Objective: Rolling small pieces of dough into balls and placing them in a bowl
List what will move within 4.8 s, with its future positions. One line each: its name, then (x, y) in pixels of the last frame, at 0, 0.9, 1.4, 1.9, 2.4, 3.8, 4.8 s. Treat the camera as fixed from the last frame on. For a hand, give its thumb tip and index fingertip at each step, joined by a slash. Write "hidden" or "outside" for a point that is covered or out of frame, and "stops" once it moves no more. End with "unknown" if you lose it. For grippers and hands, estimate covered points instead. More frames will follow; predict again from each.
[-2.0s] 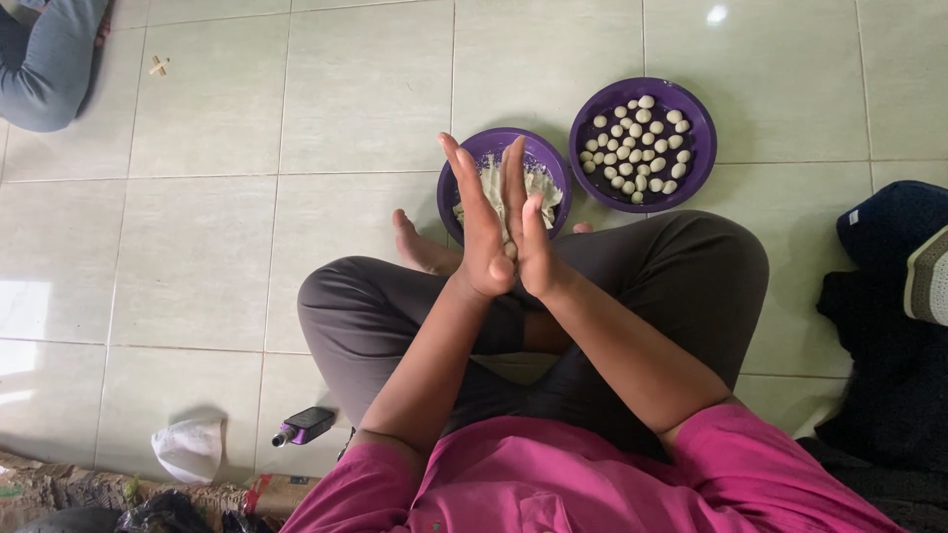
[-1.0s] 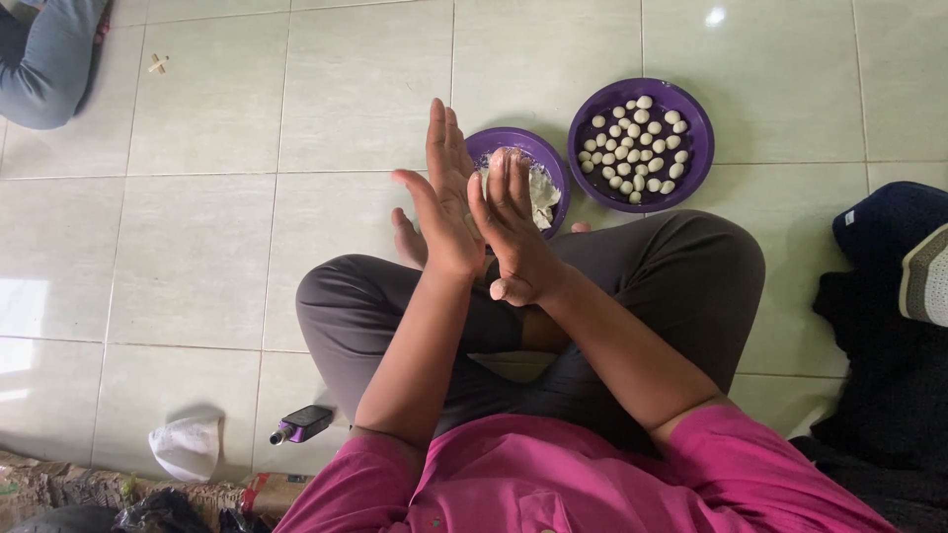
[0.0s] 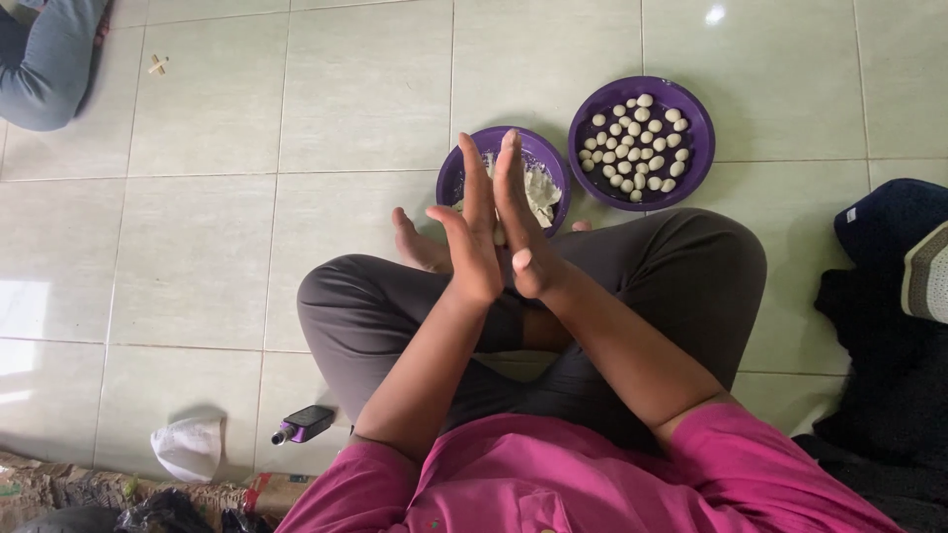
small white dough ball: (499, 235) (495, 245) (517, 244) hidden hidden hidden (526, 230)
left hand: (444, 212)/(469, 135) (429, 186)/(463, 137) (493, 221)/(478, 162) (500, 211)/(499, 148) (500, 213)/(505, 141) (536, 207)/(553, 123) (503, 225)/(527, 156)
right hand: (527, 263)/(503, 144) (492, 256)/(494, 150) (558, 232)/(539, 130) (613, 229)/(561, 120) (583, 241)/(560, 140) (545, 225)/(538, 142) (579, 215)/(547, 128)

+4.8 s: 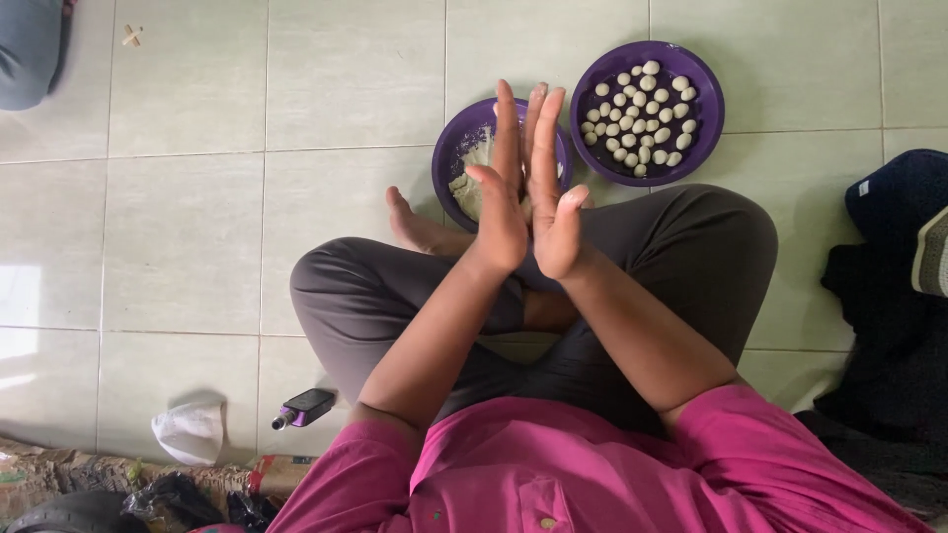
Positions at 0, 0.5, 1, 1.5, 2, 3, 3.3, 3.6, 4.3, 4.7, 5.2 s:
small white dough ball: (526, 210) (536, 227) (515, 206) (522, 212) (535, 211) (477, 198) (461, 182) (447, 191) hidden hidden hidden
left hand: (501, 206)/(526, 128) (494, 206)/(511, 147) (448, 163)/(462, 73) (461, 165)/(480, 107) (481, 182)/(500, 107) (425, 159)/(472, 92) (401, 178)/(446, 97) (380, 166)/(420, 84) (385, 184)/(432, 102) (389, 150)/(411, 86) (406, 150)/(433, 100)
right hand: (584, 194)/(548, 97) (592, 174)/(559, 78) (563, 181)/(530, 102) (572, 193)/(544, 96) (566, 162)/(555, 77) (484, 207)/(487, 115) (487, 147)/(467, 63) (473, 168)/(461, 72) (450, 151)/(445, 61) (419, 235)/(415, 124) (431, 218)/(433, 113)

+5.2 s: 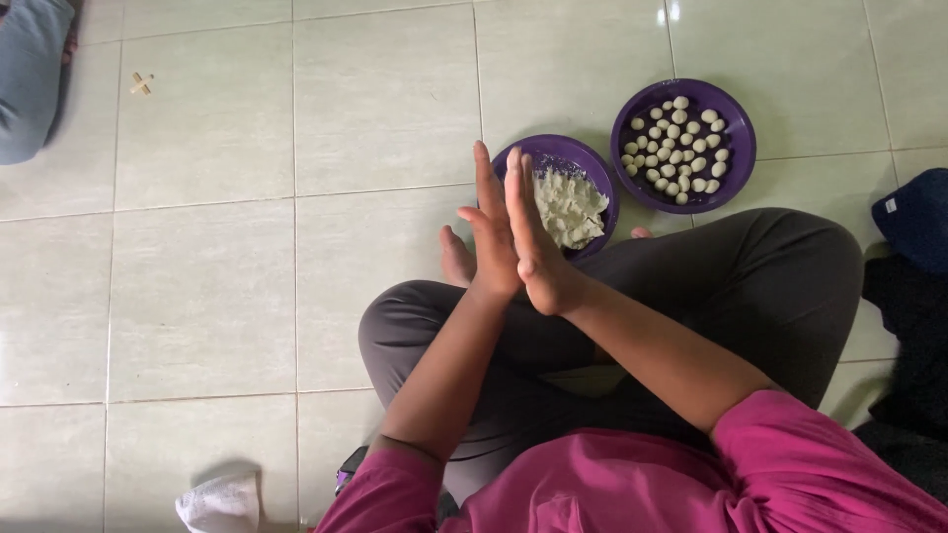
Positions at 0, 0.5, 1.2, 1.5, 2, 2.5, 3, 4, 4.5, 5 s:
small white dough ball: hidden hidden hidden hidden (544, 217) (565, 225) (586, 233) (698, 166) hidden hidden
left hand: (474, 201)/(489, 150) (496, 220)/(528, 152) (487, 190)/(500, 132) (465, 220)/(497, 160) (485, 190)/(539, 148) (521, 209)/(553, 162) (548, 200)/(578, 168) (652, 160)/(661, 161) (671, 178)/(652, 164) (663, 183)/(657, 177)
right hand: (523, 271)/(511, 167) (518, 252)/(509, 151) (528, 254)/(513, 155) (535, 206)/(532, 125) (569, 163)/(552, 99) (605, 155)/(584, 93) (630, 179)/(616, 115) (723, 127)/(687, 158) (690, 143)/(689, 164) (710, 141)/(701, 135)

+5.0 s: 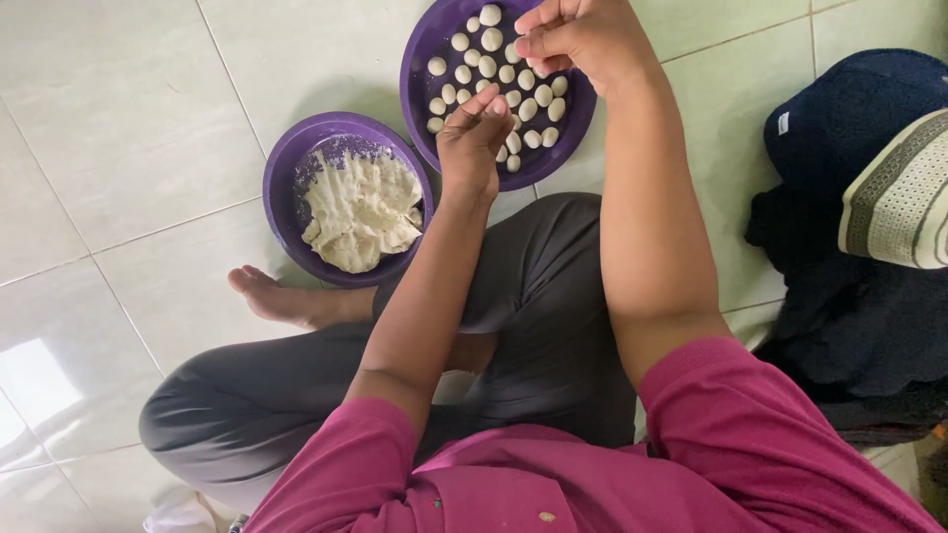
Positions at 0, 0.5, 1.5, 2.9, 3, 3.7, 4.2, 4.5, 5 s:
small lump of white dough: hidden hidden hidden hidden hidden hidden (253, 188) (238, 181) (210, 181)
left hand: (496, 106)/(495, 90) (481, 104)/(483, 86) (467, 99)/(474, 98) (286, 213)/(286, 201) (299, 222)/(293, 203) (306, 221)/(305, 201) (258, 198)/(258, 175) (251, 205)/(236, 161) (210, 201)/(213, 166)
right hand: (526, 45)/(521, 27) (520, 44)/(502, 36) (503, 51)/(505, 46) (348, 202)/(317, 164) (347, 210)/(317, 185) (340, 207)/(291, 179) (278, 187)/(248, 141) (247, 196)/(219, 148) (248, 150)/(230, 109)

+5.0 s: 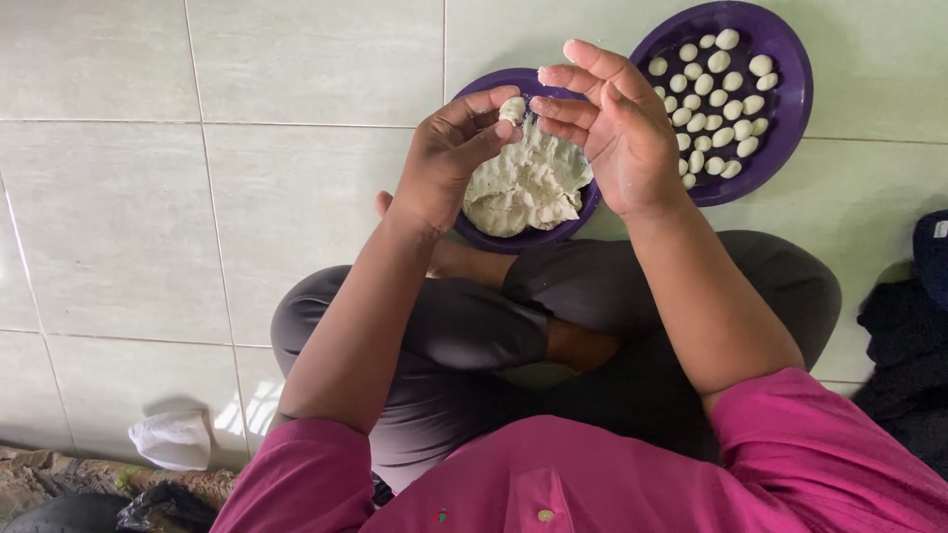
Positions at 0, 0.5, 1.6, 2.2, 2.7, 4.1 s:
small lump of white dough: (511, 111) (512, 117) (512, 108) (517, 112) (523, 115) (533, 126)
left hand: (507, 132)/(514, 97) (501, 136)/(512, 102) (494, 127)/(511, 97) (499, 133)/(514, 99) (506, 139)/(522, 105) (526, 147)/(534, 111)
right hand: (608, 95)/(576, 48) (594, 120)/(595, 43) (603, 119)/(598, 44) (605, 118)/(590, 46) (607, 119)/(588, 48) (617, 117)/(596, 47)

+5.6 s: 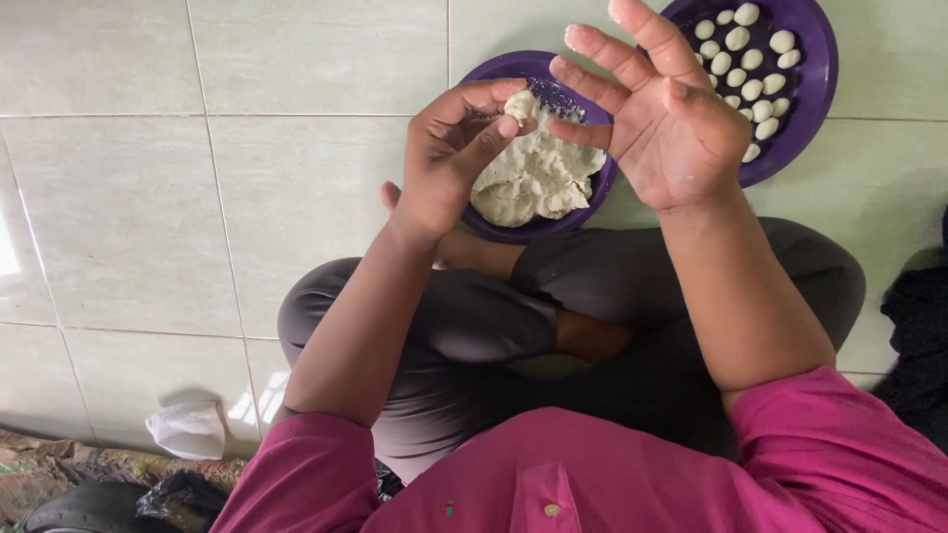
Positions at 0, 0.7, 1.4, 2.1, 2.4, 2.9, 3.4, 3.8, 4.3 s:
small lump of white dough: (520, 107) (534, 120) (539, 124) (546, 129) (531, 118) (536, 120) (527, 106) (519, 118) (510, 133)
left hand: (513, 126)/(520, 91) (525, 140)/(534, 107) (529, 143)/(538, 110) (536, 149)/(543, 115) (523, 137)/(532, 103) (526, 137)/(535, 103) (511, 126)/(527, 86) (516, 128)/(524, 103) (514, 141)/(512, 126)
right hand: (674, 91)/(620, 8) (667, 102)/(604, 19) (673, 104)/(603, 21) (672, 106)/(599, 26) (698, 96)/(622, 15) (685, 104)/(608, 19) (661, 98)/(615, 19) (660, 81)/(615, 20) (556, 136)/(553, 129)

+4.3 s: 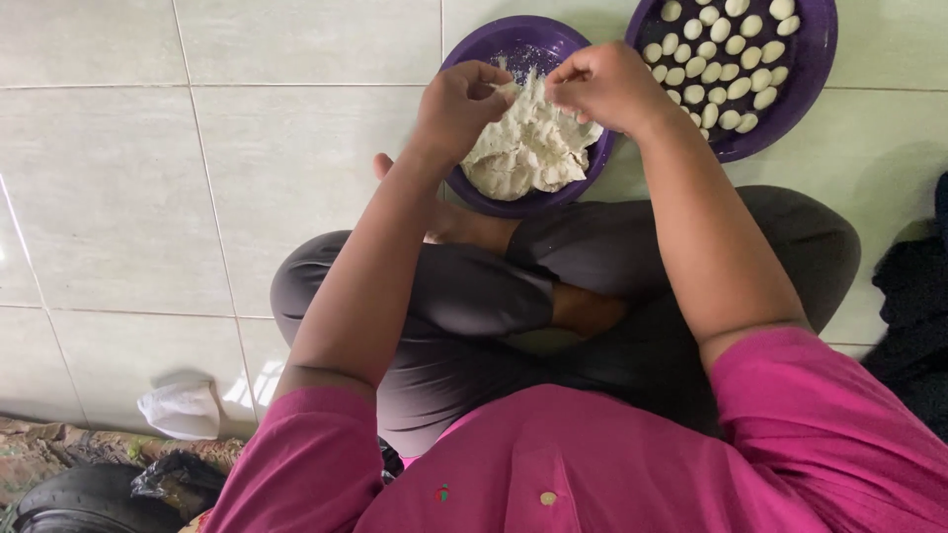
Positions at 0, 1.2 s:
small lump of white dough: (505, 92) (500, 142)
left hand: (509, 99)/(507, 85) (486, 154)/(495, 138)
right hand: (551, 95)/(548, 89) (527, 159)/(520, 143)

